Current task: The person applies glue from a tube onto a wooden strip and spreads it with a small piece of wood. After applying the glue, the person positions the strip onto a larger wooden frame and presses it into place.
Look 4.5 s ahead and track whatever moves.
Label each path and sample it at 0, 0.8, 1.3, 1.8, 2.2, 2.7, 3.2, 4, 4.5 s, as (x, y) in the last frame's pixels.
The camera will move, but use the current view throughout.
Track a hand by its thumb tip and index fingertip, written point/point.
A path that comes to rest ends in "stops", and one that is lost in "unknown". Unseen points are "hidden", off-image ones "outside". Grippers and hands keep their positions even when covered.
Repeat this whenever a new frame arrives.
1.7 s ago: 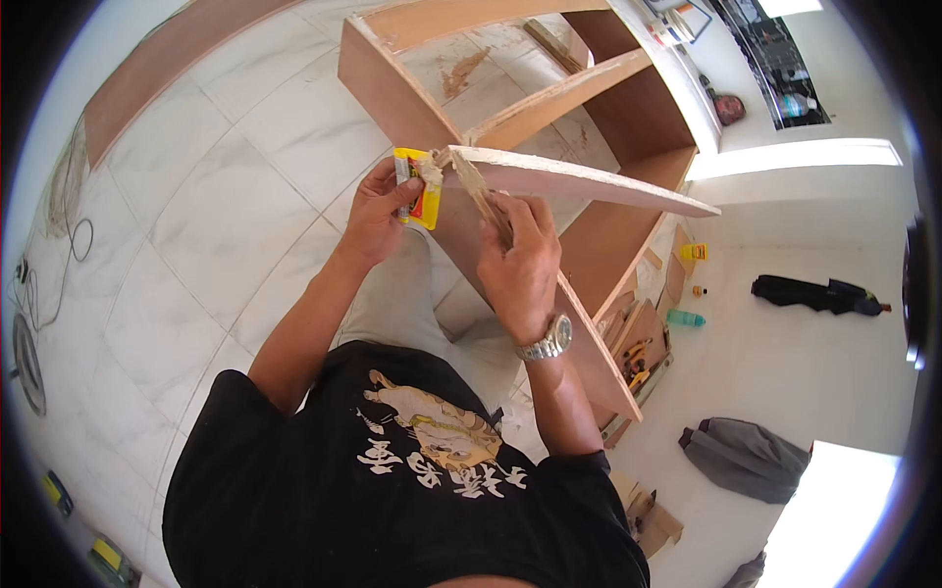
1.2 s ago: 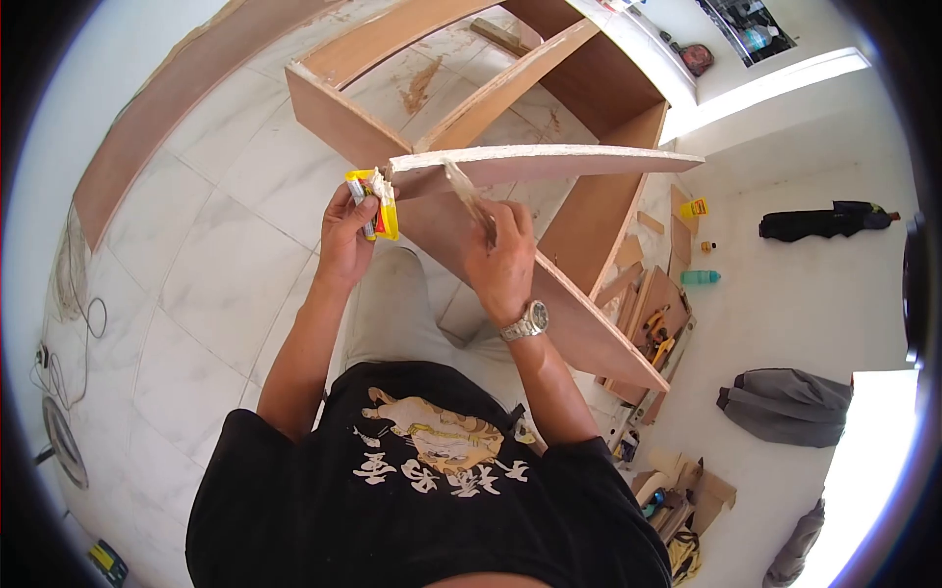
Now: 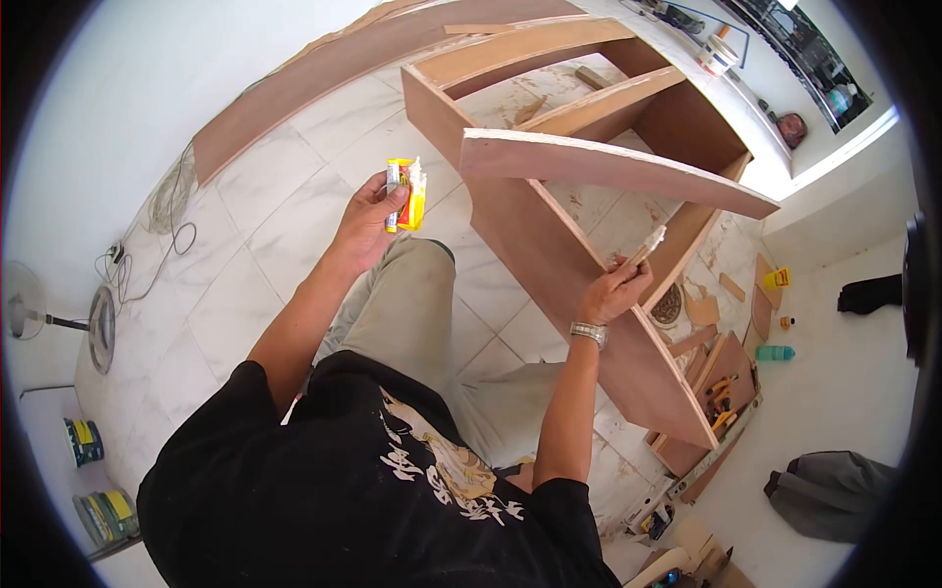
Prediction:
yellow glue pouch: (406, 194) (386, 113) (355, 142) (363, 110) (376, 142) (375, 149) (361, 155) (325, 189) (329, 192)
small wooden spreader stick: (639, 256) (375, 182) (321, 178) (333, 201) (337, 203) (349, 218) (359, 225) (465, 193) (478, 200)
left hand: (403, 186)/(409, 174) (382, 109)/(401, 95) (353, 138)/(375, 109) (356, 121)/(354, 102) (369, 145)/(361, 132) (362, 134)/(369, 140) (357, 137)/(362, 148) (319, 189)/(330, 172) (322, 190)/(334, 175)
right hand: (634, 264)/(637, 257) (383, 179)/(384, 175) (333, 175)/(335, 167) (343, 191)/(349, 183) (353, 186)/(353, 177) (363, 211)/(362, 202) (375, 225)/(372, 208) (465, 200)/(468, 197) (481, 206)/(483, 215)

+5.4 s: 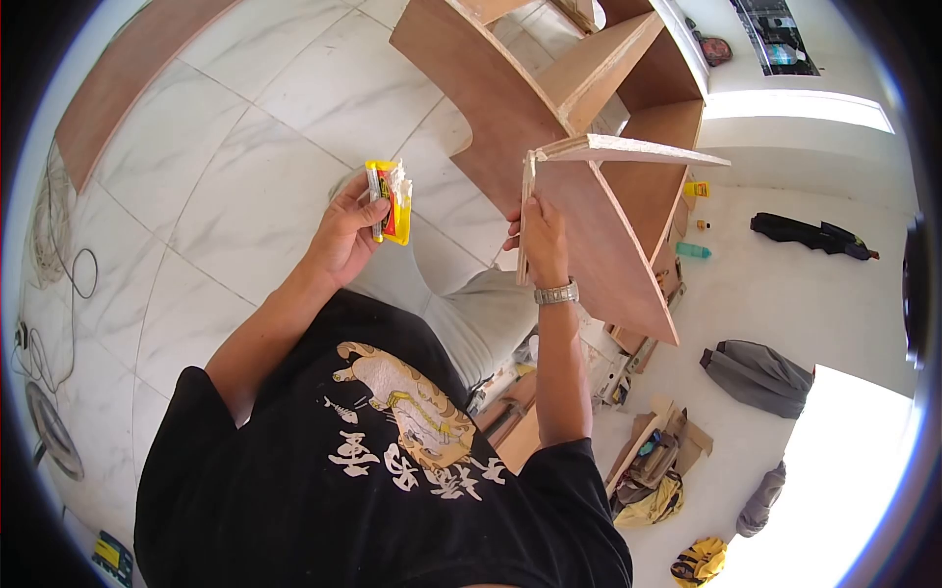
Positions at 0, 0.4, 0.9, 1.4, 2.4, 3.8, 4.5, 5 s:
yellow glue pouch: (390, 201) (390, 200) (387, 200) (391, 202) (391, 201) (407, 191) (473, 188) (497, 220)
small wooden spreader stick: (525, 215) (525, 218) (556, 189) (551, 195) (534, 208) (568, 190) (533, 256) (550, 284)
left hand: (384, 201)/(389, 172) (384, 201)/(389, 172) (382, 199)/(389, 171) (385, 202)/(391, 173) (383, 199)/(392, 173) (398, 191)/(405, 165) (474, 199)/(469, 176) (486, 198)/(511, 209)
right hand: (531, 200)/(514, 209) (531, 200)/(514, 205) (555, 195)/(539, 192) (555, 204)/(548, 199) (539, 192)/(526, 193) (566, 209)/(567, 198) (537, 291)/(549, 265) (545, 315)/(566, 289)

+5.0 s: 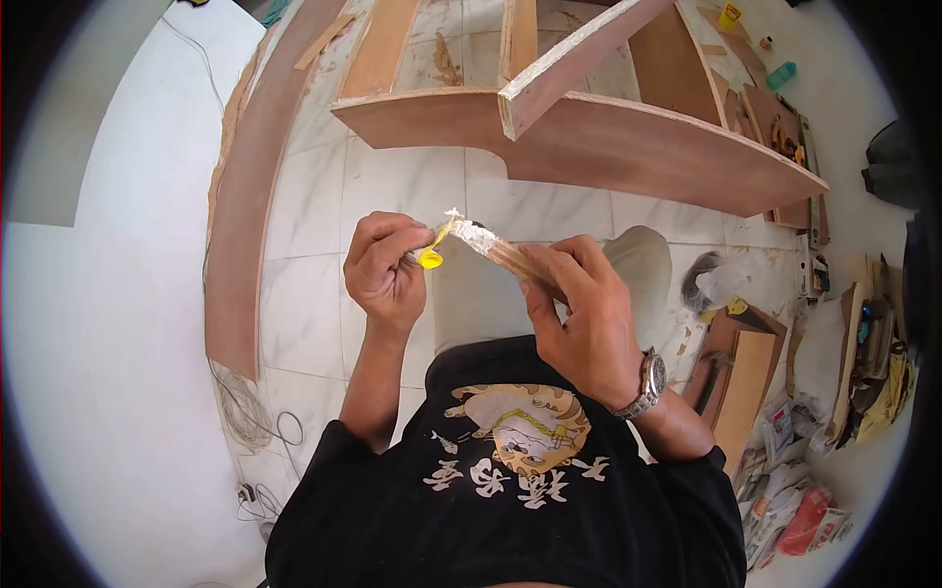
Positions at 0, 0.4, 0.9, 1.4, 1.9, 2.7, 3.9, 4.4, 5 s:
yellow glue pouch: (433, 245) (424, 232) (428, 225) (448, 228) (437, 225) (476, 251) stops
small wooden spreader stick: (512, 259) (504, 258) (515, 246) (516, 252) (541, 170) (548, 146) (529, 177) (530, 183) (544, 146)
left hand: (420, 235)/(422, 234) (424, 229)/(408, 221) (432, 230)/(419, 217) (450, 228)/(440, 217) (427, 218)/(430, 208) (468, 246)/(472, 235) stops
right hand: (535, 288)/(532, 253) (528, 291)/(527, 255) (536, 279)/(535, 243) (524, 278)/(523, 242) (559, 188)/(553, 164) (561, 161)/(558, 150) (517, 166)/(521, 163) (516, 172)/(524, 169) (532, 137)/(535, 138)

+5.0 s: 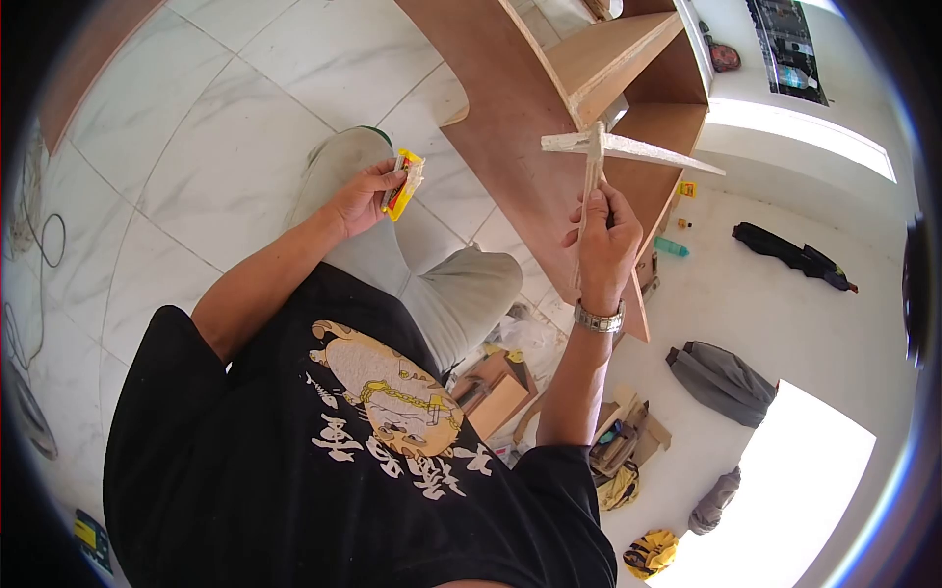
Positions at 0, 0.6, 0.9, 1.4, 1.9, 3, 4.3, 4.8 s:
yellow glue pouch: (403, 184) (404, 184) (404, 183) (405, 186) (404, 185) (407, 185) (508, 194) (523, 233)
small wooden spreader stick: (589, 203) (582, 197) (596, 190) (588, 194) (604, 194) (599, 187) (543, 270) (555, 287)
left hand: (401, 172)/(412, 165) (402, 172)/(412, 166) (402, 172)/(413, 166) (405, 174)/(415, 167) (403, 174)/(414, 167) (406, 175)/(416, 167) (508, 200)/(512, 184) (498, 204)/(544, 235)
right hand: (595, 193)/(584, 187) (585, 210)/(589, 198) (599, 209)/(600, 200) (594, 206)/(587, 197) (606, 213)/(605, 202) (613, 208)/(611, 194) (540, 300)/(559, 283) (544, 309)/(570, 295)

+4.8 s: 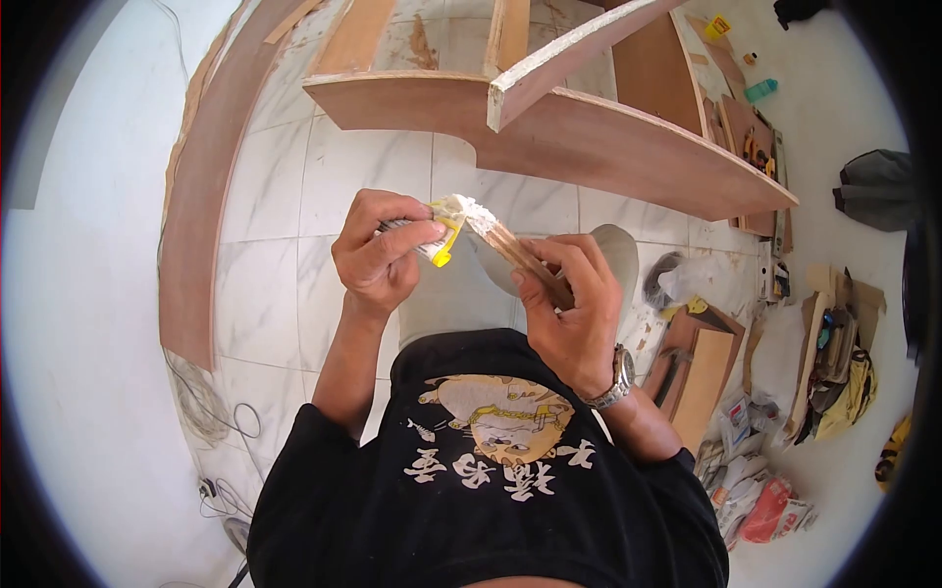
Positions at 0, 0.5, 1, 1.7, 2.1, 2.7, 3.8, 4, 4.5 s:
yellow glue pouch: (439, 235) (419, 201) (451, 239) stops
small wooden spreader stick: (514, 250) (531, 173) (529, 137) (517, 166) (527, 156) (525, 162) (526, 162) (527, 141) (524, 165)
left hand: (413, 231)/(439, 227) (420, 207)/(411, 193) (444, 236)/(444, 221) stops
right hand: (526, 275)/(531, 246) (548, 205)/(548, 186) (539, 150)/(537, 139) (510, 162)/(512, 152) (516, 139)/(516, 136) (517, 147)/(515, 145) (518, 154)/(521, 145) (518, 146)/(522, 130) (511, 149)/(515, 145)

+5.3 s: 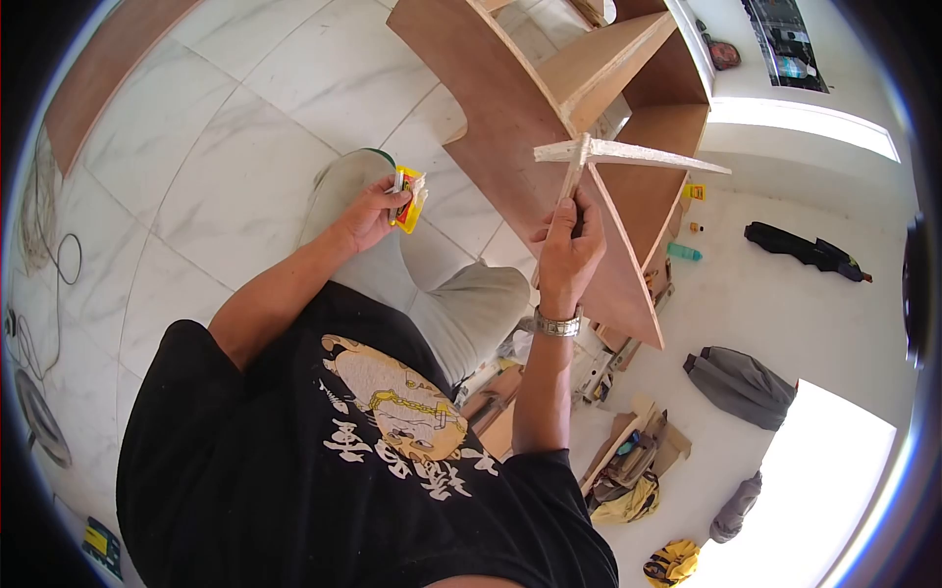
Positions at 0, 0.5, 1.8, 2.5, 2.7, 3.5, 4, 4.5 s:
small wooden spreader stick: (567, 196) (569, 201) (527, 202) (540, 200) (542, 199) (568, 167) (600, 113) (591, 123)
right hand: (568, 203)/(566, 192) (568, 212)/(568, 201) (534, 215)/(533, 206) (545, 194)/(541, 187) (548, 195)/(544, 188) (586, 200)/(580, 184) (618, 102)/(617, 109) (609, 108)/(604, 108)

